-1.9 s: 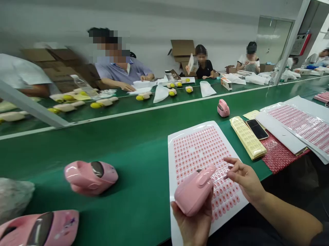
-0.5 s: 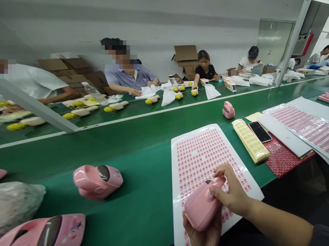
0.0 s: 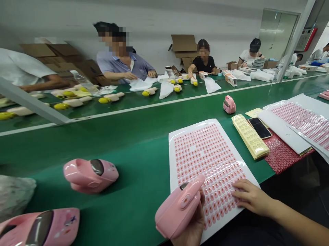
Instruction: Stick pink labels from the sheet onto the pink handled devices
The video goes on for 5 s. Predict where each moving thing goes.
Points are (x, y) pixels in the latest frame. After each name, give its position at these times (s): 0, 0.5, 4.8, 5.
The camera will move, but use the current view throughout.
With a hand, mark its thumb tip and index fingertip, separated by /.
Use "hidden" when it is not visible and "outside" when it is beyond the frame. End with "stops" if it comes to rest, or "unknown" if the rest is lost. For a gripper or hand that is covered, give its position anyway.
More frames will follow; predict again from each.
pink handled device: (179, 208) (191, 207) (209, 109) (209, 109)
pink handled device: (40, 230) (40, 230) hidden (203, 214)
left hand: (168, 203)/(183, 187) (183, 235)/(170, 193) unknown
right hand: (236, 206)/(229, 198) (237, 181)/(239, 184) (194, 183)/(183, 180) (219, 191)/(209, 184)

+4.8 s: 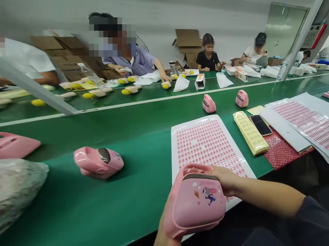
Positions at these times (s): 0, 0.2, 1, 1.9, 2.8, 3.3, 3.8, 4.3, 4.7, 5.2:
pink handled device: hidden (199, 201) (187, 188) (199, 186) (201, 185) (201, 190) (191, 191) (207, 193) (209, 193) (210, 192)
right hand: (194, 174)/(183, 170) (218, 183)/(209, 177) (235, 195)/(229, 195) (213, 175)/(213, 180) (215, 178)/(215, 182) (225, 170)/(221, 165) (233, 196)/(225, 193) (225, 181)/(225, 181) (206, 186)/(209, 187) (209, 187)/(211, 188)

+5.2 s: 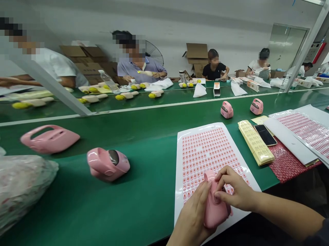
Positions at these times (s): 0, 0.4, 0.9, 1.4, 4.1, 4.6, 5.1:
pink handled device: (215, 202) (215, 203) (211, 201) (213, 202) (210, 114) stops
pink handled device: (108, 165) (108, 165) (108, 165) (108, 165) (99, 168) (181, 194) (206, 191)
left hand: (210, 216)/(209, 185) (208, 213)/(209, 184) (208, 213)/(206, 185) (208, 213)/(205, 185) (107, 165)/(89, 167) (172, 191)/(178, 184) (177, 207)/(185, 175)
right hand: (215, 196)/(217, 197) (217, 198)/(215, 201) (220, 206)/(210, 189) (214, 199)/(213, 198) (210, 130)/(210, 126) (193, 169)/(178, 162) (213, 176)/(211, 173)

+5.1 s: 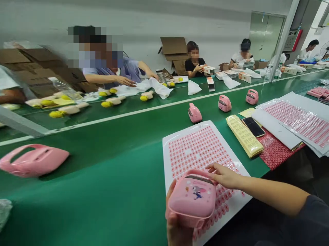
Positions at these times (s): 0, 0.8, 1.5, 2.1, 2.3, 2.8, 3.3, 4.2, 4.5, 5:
pink handled device: (192, 200) (180, 203) (173, 213) (172, 214) (171, 215) (170, 216) (173, 216) (170, 215) (172, 214) (176, 213)
left hand: (167, 220)/(174, 183) (152, 220)/(164, 195) (154, 228)/(172, 198) (151, 230)/(169, 202) (156, 223)/(170, 198) (156, 220)/(171, 198) (161, 223)/(170, 198) (160, 226)/(169, 202) (161, 227)/(171, 202) (158, 228)/(170, 203)
right hand: (205, 178)/(203, 175) (223, 211)/(226, 208) (188, 196)/(194, 198) (188, 200)/(192, 183) (205, 199)/(199, 186) (225, 214)/(215, 214) (195, 210)/(191, 202) (191, 204)/(187, 206) (190, 210)/(192, 206) (198, 204)/(202, 200)

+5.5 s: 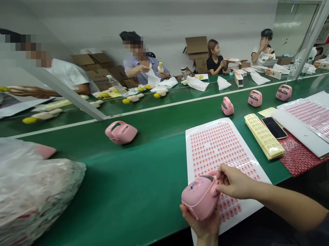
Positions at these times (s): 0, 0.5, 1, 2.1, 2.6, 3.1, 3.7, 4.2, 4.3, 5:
pink handled device: (201, 196) (199, 196) (201, 196) (220, 199) (218, 199) (218, 202) (216, 200) (214, 199) (215, 199) (216, 197)
left hand: (181, 204)/(192, 184) (186, 196)/(193, 182) (184, 198)/(193, 181) (222, 208)/(202, 186) (222, 202)/(206, 181) (223, 204)/(206, 182) (221, 204)/(204, 180) (221, 204)/(204, 182) (222, 205)/(204, 182) (222, 201)/(205, 179)
right hand: (218, 191)/(217, 182) (213, 171)/(214, 171) (214, 173)/(208, 169) (225, 189)/(227, 187) (216, 190)/(219, 192) (221, 188)/(216, 196) (216, 196)/(211, 166) (216, 193)/(214, 194) (217, 190)/(218, 192) (217, 184)/(220, 187)

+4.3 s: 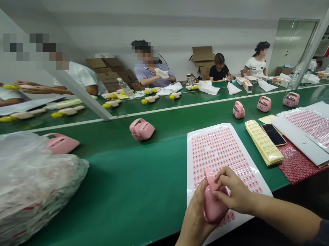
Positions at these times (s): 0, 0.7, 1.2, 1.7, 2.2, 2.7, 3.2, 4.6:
pink handled device: (214, 197) (215, 194) (211, 196) (205, 190) (203, 175) (206, 115) (207, 113) (213, 114)
left hand: (220, 210)/(203, 184) (220, 206)/(205, 181) (218, 205)/(201, 179) (206, 193)/(196, 170) (191, 178)/(198, 167) unknown
right hand: (215, 193)/(216, 194) (215, 186)/(219, 190) (217, 181)/(213, 173) (214, 164)/(212, 159) (218, 160)/(219, 164) (208, 112)/(209, 114) (208, 120)/(209, 115) (236, 218)/(228, 214)

